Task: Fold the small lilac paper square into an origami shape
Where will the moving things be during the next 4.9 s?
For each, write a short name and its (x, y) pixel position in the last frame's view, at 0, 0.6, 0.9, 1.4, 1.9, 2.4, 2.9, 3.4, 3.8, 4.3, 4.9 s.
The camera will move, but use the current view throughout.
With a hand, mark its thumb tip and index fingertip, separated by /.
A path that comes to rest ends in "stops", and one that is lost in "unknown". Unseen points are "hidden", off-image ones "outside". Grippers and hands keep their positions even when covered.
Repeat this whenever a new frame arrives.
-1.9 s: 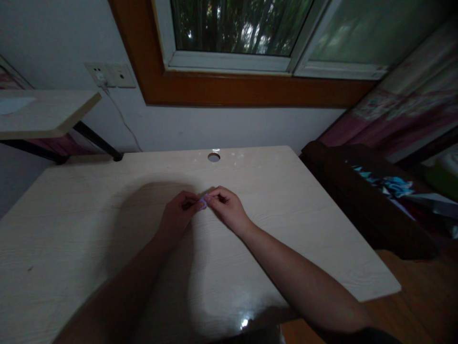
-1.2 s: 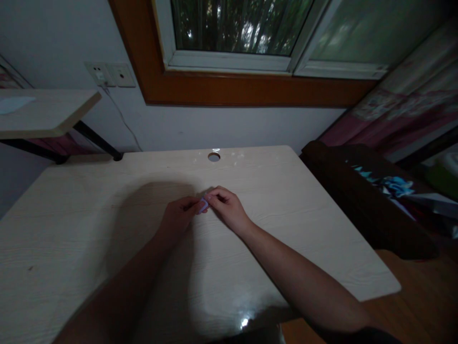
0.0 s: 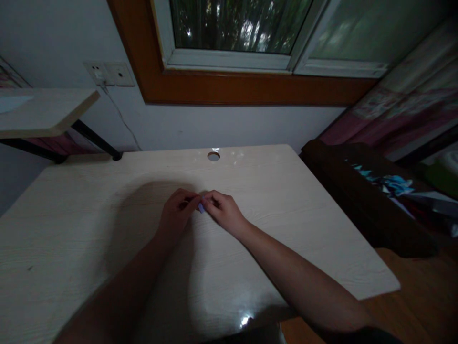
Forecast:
left hand: (199, 199)/(200, 200) (198, 198)/(197, 200) (198, 198)/(197, 199) (198, 199)/(196, 201) (194, 195)/(193, 199) (197, 197)/(196, 202) (197, 197)/(197, 200) (201, 202)/(201, 209) stops
right hand: (202, 201)/(201, 205) (202, 203)/(200, 204) (202, 202)/(201, 202) (203, 202)/(202, 202) (207, 198)/(206, 198) (204, 199)/(205, 199) (202, 201)/(202, 199) (207, 196)/(207, 199) (205, 199)/(205, 201) (206, 198)/(206, 201) (207, 195)/(210, 195)

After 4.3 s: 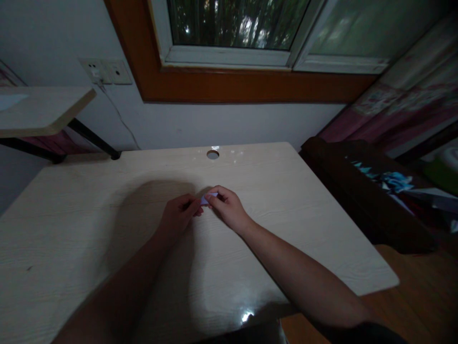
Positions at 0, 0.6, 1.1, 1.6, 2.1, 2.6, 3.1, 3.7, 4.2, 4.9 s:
right hand: (206, 196)/(206, 199) (207, 194)/(209, 193) (208, 192)/(211, 190) (205, 195)/(208, 193) (206, 194)/(207, 187) (204, 199)/(205, 190) (203, 201)/(204, 191) (208, 194)/(212, 186) (208, 193)/(213, 183) (207, 195)/(212, 182)

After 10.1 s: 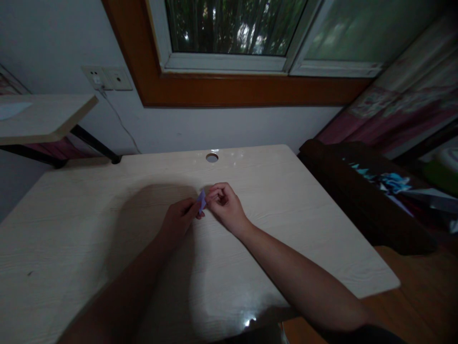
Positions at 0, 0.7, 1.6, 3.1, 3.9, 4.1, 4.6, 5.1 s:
left hand: (201, 203)/(201, 214) (203, 205)/(203, 212) (200, 204)/(198, 212) (202, 205)/(201, 211) (200, 204)/(200, 209) (200, 203)/(200, 209) (198, 200)/(199, 207) (197, 200)/(199, 205)

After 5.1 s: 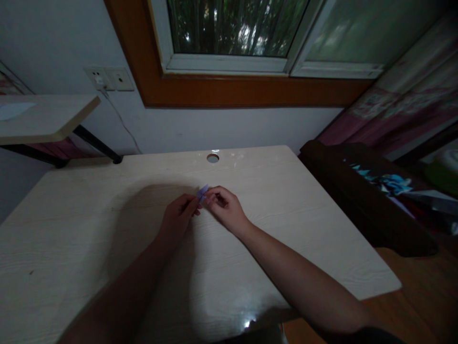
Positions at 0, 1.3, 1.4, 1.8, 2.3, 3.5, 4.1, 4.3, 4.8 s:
left hand: (198, 200)/(199, 205) (196, 200)/(197, 194) (197, 200)/(198, 194) (202, 202)/(199, 196) (196, 198)/(196, 195) stops

